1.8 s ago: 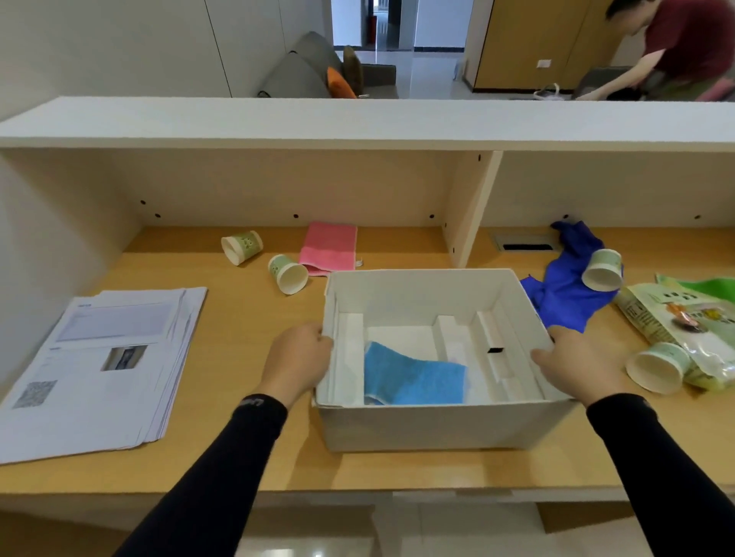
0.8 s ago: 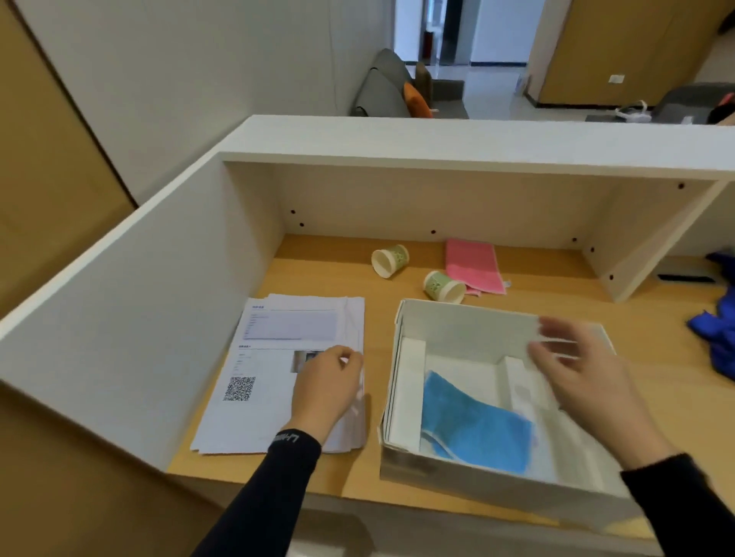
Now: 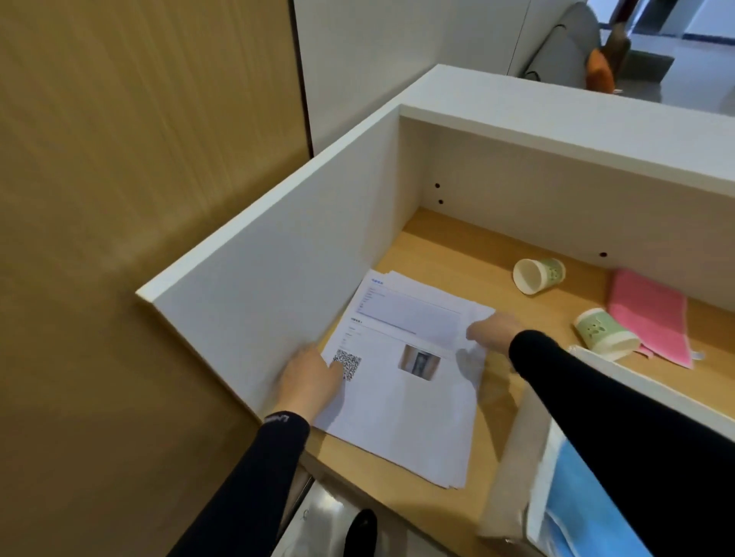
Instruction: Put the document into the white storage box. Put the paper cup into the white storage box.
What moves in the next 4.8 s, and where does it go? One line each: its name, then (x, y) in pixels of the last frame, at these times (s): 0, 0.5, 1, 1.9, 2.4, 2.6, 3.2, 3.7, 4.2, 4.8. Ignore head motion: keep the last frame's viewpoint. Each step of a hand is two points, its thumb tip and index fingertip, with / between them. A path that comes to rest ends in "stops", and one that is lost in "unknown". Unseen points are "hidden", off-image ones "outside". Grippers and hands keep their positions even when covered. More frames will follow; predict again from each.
stack of printed documents: (404, 373) (409, 377) (411, 366) (540, 300) (688, 459) (684, 496) (630, 498) (633, 518) stops
left hand: (334, 361)/(321, 356) (359, 344)/(345, 358) (363, 335)/(372, 331) (475, 290)/(480, 265) (649, 400)/(677, 372) (646, 442)/(650, 409) (598, 458)/(578, 383) (632, 351)/(624, 344) (560, 303)/(559, 303) (551, 263)/(541, 253)
right hand: (473, 332)/(482, 333) (455, 350)/(452, 356) (451, 338)/(450, 337) (601, 335)/(600, 317) outside outside outside outside/(733, 357) (618, 344)/(648, 326) (611, 323)/(635, 319)

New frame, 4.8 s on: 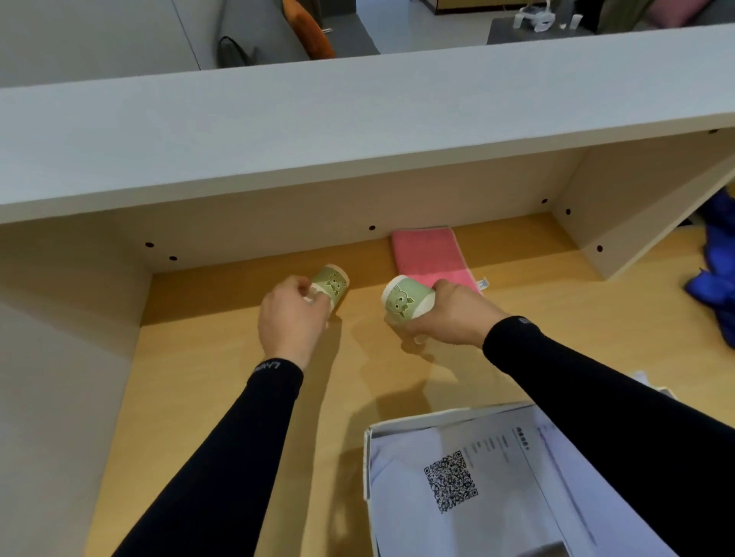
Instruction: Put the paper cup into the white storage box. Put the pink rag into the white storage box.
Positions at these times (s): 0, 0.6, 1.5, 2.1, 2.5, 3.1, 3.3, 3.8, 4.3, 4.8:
green paper cup: (408, 301) (490, 345) (508, 433) outside stops
green paper cup: (327, 286) (342, 292) (374, 316) (374, 316) (335, 294) (333, 281) (392, 306) (483, 508) stops
left hand: (318, 291)/(306, 280) (343, 305)/(319, 301) (516, 452)/(512, 450) (320, 350)/(325, 339) (310, 304)/(300, 288) (284, 263)/(300, 267) (334, 273)/(359, 311) (463, 487)/(476, 505) (437, 332)/(447, 340) (437, 291)/(436, 287)
right hand: (403, 332)/(422, 304) (491, 365)/(510, 340) (539, 503)/(534, 493) (434, 338)/(436, 323) (352, 289)/(369, 271) (350, 257)/(342, 272) (411, 284)/(396, 302) (669, 490)/(617, 469) (568, 321)/(540, 313) (492, 275)/(485, 274)

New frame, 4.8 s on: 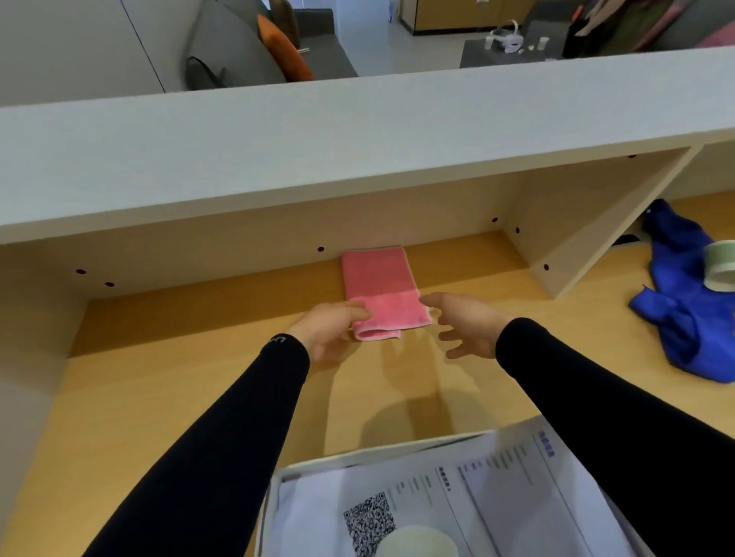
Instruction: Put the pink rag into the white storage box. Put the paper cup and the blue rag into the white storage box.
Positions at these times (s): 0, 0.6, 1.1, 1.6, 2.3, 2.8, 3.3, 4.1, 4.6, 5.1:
folded pink rag: (384, 292) (419, 302) (514, 463) outside stops
left hand: (372, 317)/(373, 311) (419, 335)/(410, 286) outside outside outside outside outside outside outside outside
right hand: (425, 300)/(424, 297) (440, 291)/(430, 313) outside/(568, 507) outside outside outside outside outside outside/(687, 449) outside

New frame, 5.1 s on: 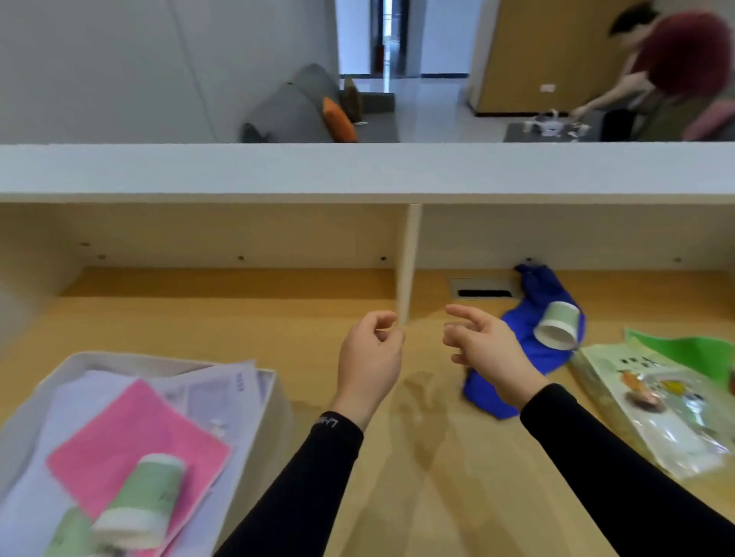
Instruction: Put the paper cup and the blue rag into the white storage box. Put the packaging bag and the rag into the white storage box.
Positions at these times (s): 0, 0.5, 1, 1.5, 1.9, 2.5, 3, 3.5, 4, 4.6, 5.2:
green paper cup: (558, 325) (558, 325) (544, 318) (393, 286) (147, 390) (199, 471) stops
dark blue rag: (528, 333) (528, 333) (528, 333) (528, 333) (528, 333) (528, 333) (521, 348) (511, 352) (477, 302) (189, 314) (102, 440)
left hand: (398, 324)/(398, 312) (558, 321)/(547, 313) (565, 309)/(558, 294) (394, 269)/(382, 244) (116, 379)/(110, 349) (321, 308)/(322, 295) (506, 338)/(482, 328) (505, 370)/(489, 356) (504, 280)/(496, 265) (129, 297)/(96, 264) (140, 357)/(132, 329)
right hand: (448, 331)/(442, 308) (595, 313)/(590, 299) (569, 296)/(555, 291) (417, 267)/(410, 256) (168, 369)/(154, 355) (379, 305)/(372, 295) (571, 310)/(567, 301) (552, 322)/(558, 323) (516, 278)/(512, 274) (182, 281)/(165, 292) (200, 350)/(188, 359)

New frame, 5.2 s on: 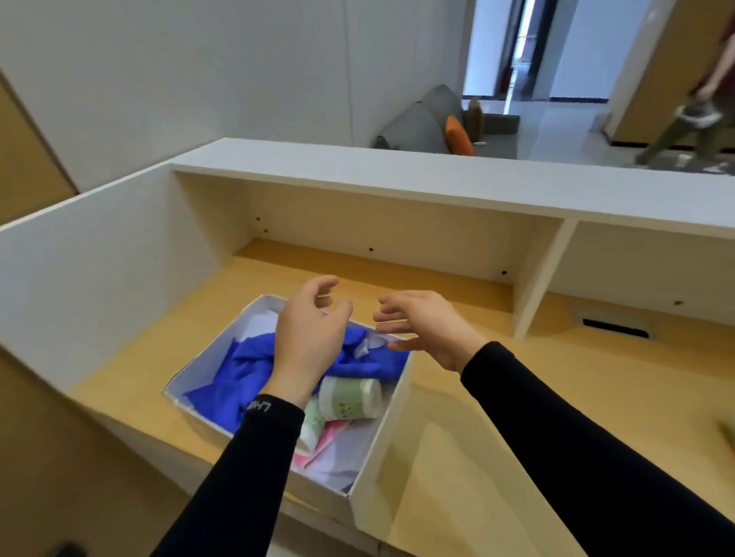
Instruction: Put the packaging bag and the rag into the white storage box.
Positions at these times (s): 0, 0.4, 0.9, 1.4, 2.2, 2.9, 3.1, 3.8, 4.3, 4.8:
green plastic packaging bag: outside outside outside outside (472, 280) (272, 378) stops
left hand: (346, 297)/(340, 277) (586, 337)/(591, 326) outside outside (493, 308)/(466, 301) (344, 350)/(320, 319) (470, 348)/(460, 322) outside outside outside
right hand: (382, 304)/(374, 308) (654, 330)/(628, 318) outside outside (507, 310)/(514, 294) (388, 315)/(409, 292) (518, 319)/(527, 299) outside outside outside

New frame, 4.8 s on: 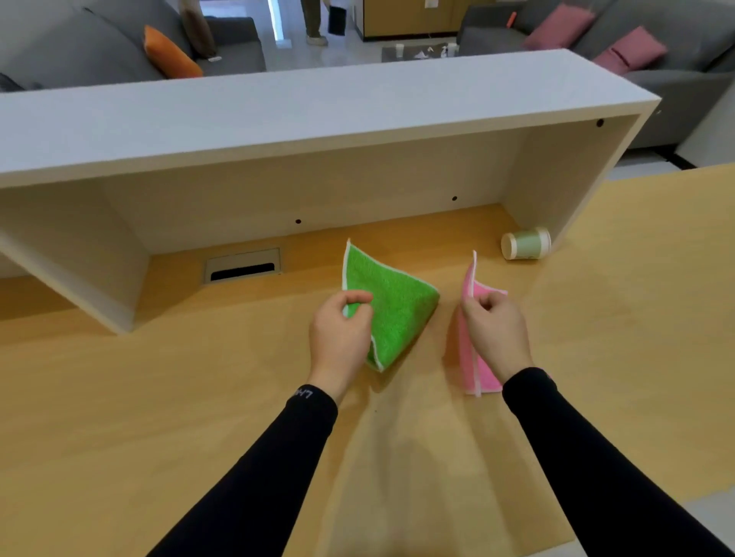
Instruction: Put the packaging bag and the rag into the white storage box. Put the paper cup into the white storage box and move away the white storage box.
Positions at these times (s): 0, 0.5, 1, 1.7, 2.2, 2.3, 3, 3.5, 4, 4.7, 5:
green rag: (387, 304) (284, 306) outside outside outside stops
square pink rag with tag: (479, 333) (294, 375) outside outside outside stops
green paper cup: (526, 243) (526, 243) (526, 243) (526, 243) (526, 243) (526, 243) (526, 243) (527, 240) (436, 220) outside hidden
left hand: (363, 307)/(373, 295) (267, 318)/(265, 285) outside outside outside outside (468, 273)/(470, 268) (446, 272)/(451, 270) (426, 233)/(391, 208) outside unknown
right hand: (467, 301)/(470, 316) (268, 291)/(279, 283) outside outside outside outside (520, 250)/(529, 239) (529, 230)/(537, 253) (439, 216)/(441, 220) outside outside

